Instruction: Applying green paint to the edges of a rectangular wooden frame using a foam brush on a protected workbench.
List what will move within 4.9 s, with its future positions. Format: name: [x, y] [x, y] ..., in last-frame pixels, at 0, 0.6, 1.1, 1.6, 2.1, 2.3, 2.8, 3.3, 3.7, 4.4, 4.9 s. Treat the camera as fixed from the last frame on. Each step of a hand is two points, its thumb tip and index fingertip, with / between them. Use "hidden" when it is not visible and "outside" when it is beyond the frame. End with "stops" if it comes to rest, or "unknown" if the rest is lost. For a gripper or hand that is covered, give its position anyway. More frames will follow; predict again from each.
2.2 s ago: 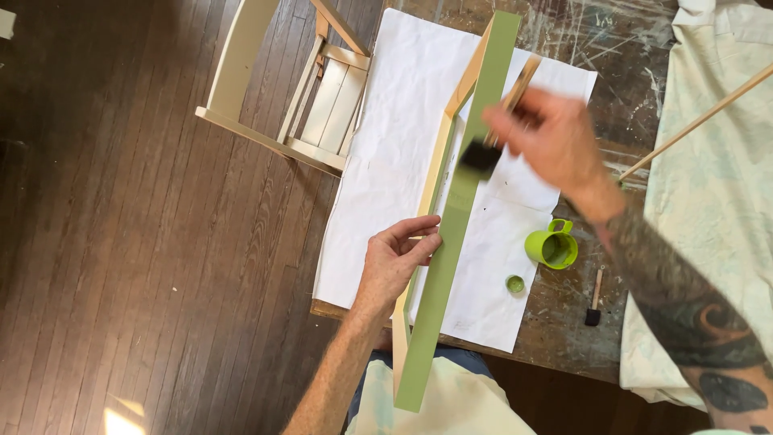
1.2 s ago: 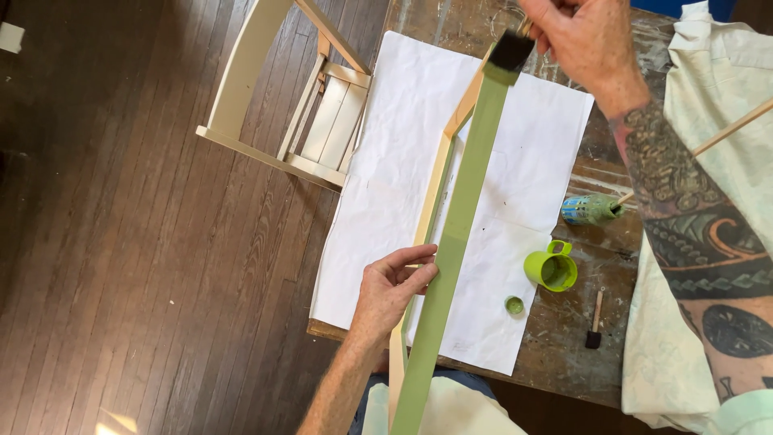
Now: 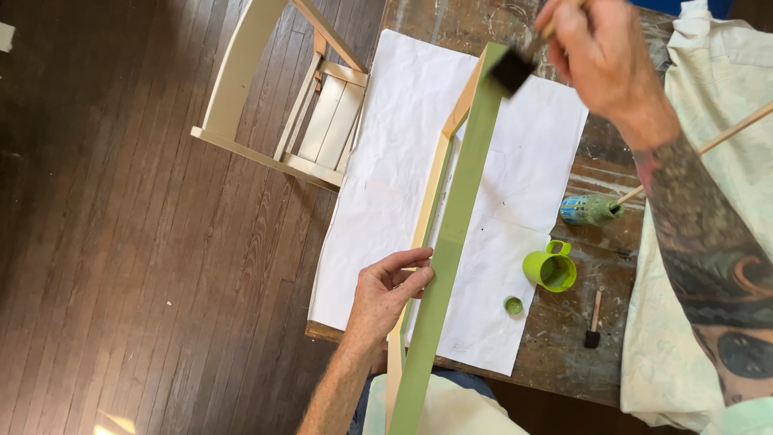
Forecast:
green-painted rectangular wooden frame: [451, 242] [450, 240] [424, 217] [423, 220] [429, 223] [433, 226] [451, 244] [464, 244] stops
large foam brush with wooden handle: [541, 40] [660, 182] [577, 279] [567, 271] [611, 289] [626, 297] [625, 256] [544, 118] [541, 97] [532, 50] [544, 1]
left hand: [428, 272]/[433, 254] [429, 271]/[431, 252] [403, 267]/[399, 242] [403, 265]/[401, 243] [410, 268]/[407, 247] [413, 270]/[411, 247] [433, 273]/[426, 249] [444, 273]/[447, 256] stops
right hand: [565, 3]/[542, 31] [685, 165]/[647, 192] [568, 280]/[566, 277] [562, 271]/[559, 265] [622, 292]/[614, 288] [644, 301]/[638, 301] [649, 246]/[632, 245] [536, 97]/[539, 115] [539, 69]/[543, 85] [529, 22]/[539, 48] outside/[555, 5]

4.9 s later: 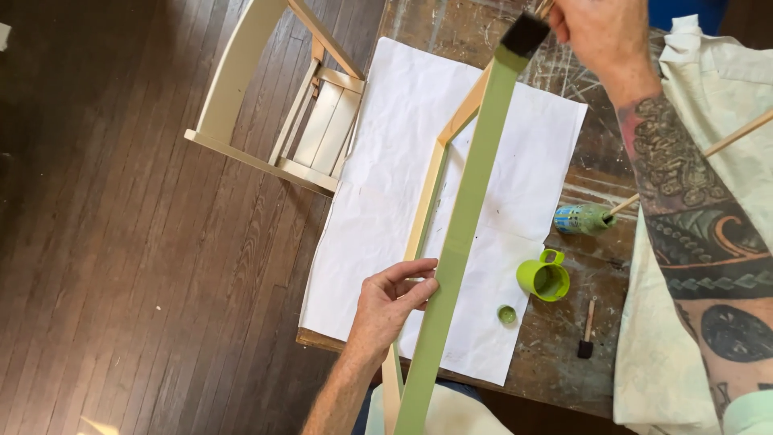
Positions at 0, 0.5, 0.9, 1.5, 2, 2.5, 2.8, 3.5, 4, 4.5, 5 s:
large foam brush with wooden handle: [541, 12] [537, 28] [535, 19] [546, 3] outside [565, 44] [526, 105] [545, 77] [521, 100] [549, 2] [556, 10]
right hand: outside/[552, 16] outside/[539, 17] outside/[538, 12] [554, 0]/[554, 15] outside/[553, 5] [552, 28]/[572, 37] [515, 99]/[533, 113] [528, 74]/[535, 68] [512, 98]/[518, 103] outside outside

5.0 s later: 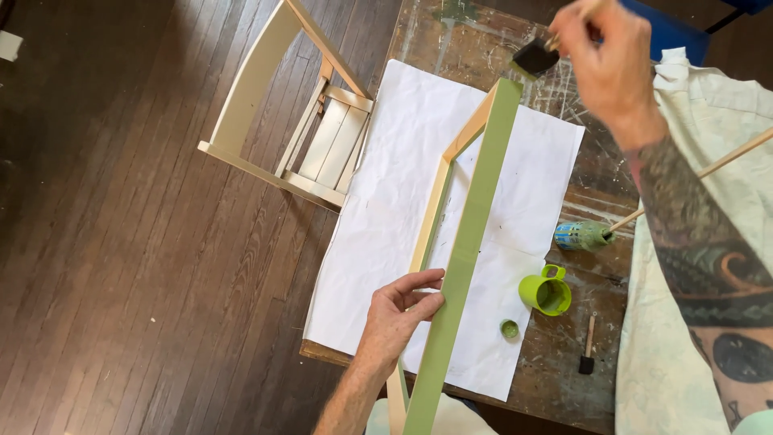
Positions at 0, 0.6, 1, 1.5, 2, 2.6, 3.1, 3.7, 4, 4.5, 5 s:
green-painted rectangular wooden frame: [463, 259] [461, 274] [462, 274] [462, 275] [461, 273] [462, 276] [466, 270] [461, 269] stops
large foam brush with wooden handle: [558, 40] [532, 119] [488, 308] [513, 207] [505, 220] [503, 232] [508, 252] [485, 309] outside [448, 371] [459, 344]
left hand: [438, 296]/[445, 274] [442, 296]/[448, 280] [449, 305]/[444, 291] [431, 357]/[438, 341] [427, 370]/[433, 350] [425, 379]/[433, 359] [373, 344]/[430, 359] [362, 333]/[425, 353] [358, 330]/[423, 351] [355, 329]/[422, 349] [356, 324]/[422, 347]
right hand: [563, 13]/[556, 28] [520, 120]/[524, 112] [477, 307]/[472, 298] [508, 197]/[499, 203] [496, 216]/[515, 234] [487, 233]/[502, 225] [503, 247]/[505, 254] [472, 305]/[487, 317] outside [441, 377]/[443, 373] [443, 342]/[463, 356]

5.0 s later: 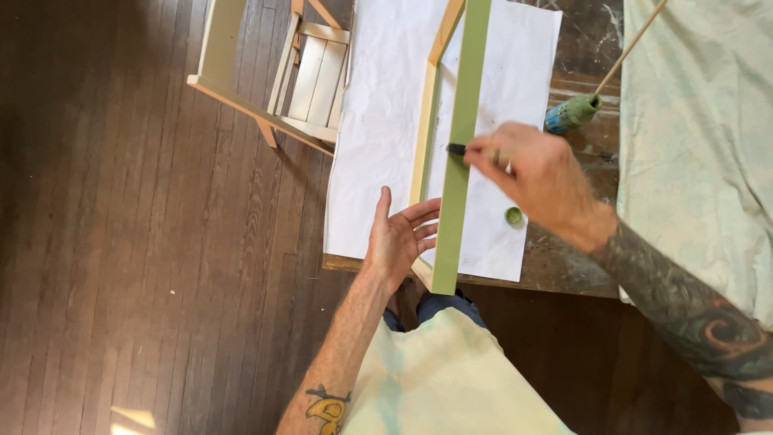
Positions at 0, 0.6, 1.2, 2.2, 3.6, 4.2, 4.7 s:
large foam brush with wooden handle: [478, 155] [458, 268] [470, 258] [488, 277] [475, 276] [480, 278] [483, 283]
left hand: [380, 187]/[442, 204] [376, 185]/[439, 203] [380, 185]/[439, 200] [378, 183]/[442, 200] [411, 192]/[442, 198] [428, 290]/[434, 286] [433, 292]/[439, 286]
right hand: [464, 155]/[483, 166] [450, 276]/[443, 262] [469, 267]/[460, 251] [491, 290]/[475, 277] [465, 277]/[459, 274] [472, 281]/[472, 282] [483, 274]/[481, 278]

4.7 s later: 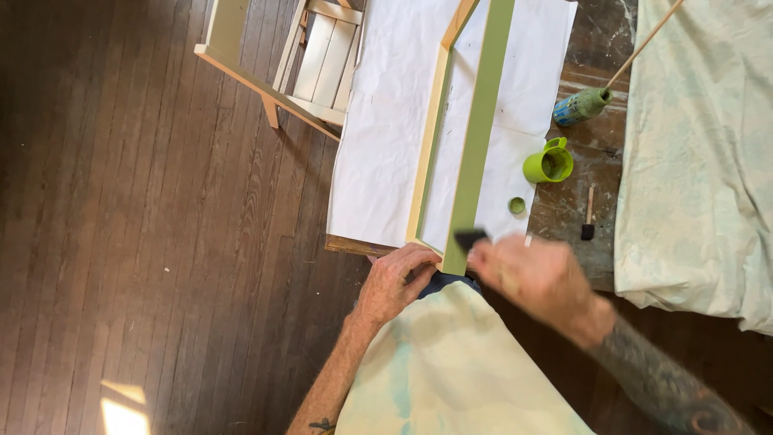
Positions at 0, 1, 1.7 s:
large foam brush with wooden handle: [486, 257] [503, 261] [486, 287]
right hand: [486, 249]/[484, 253] [493, 266]/[487, 253] [475, 300]/[477, 277]

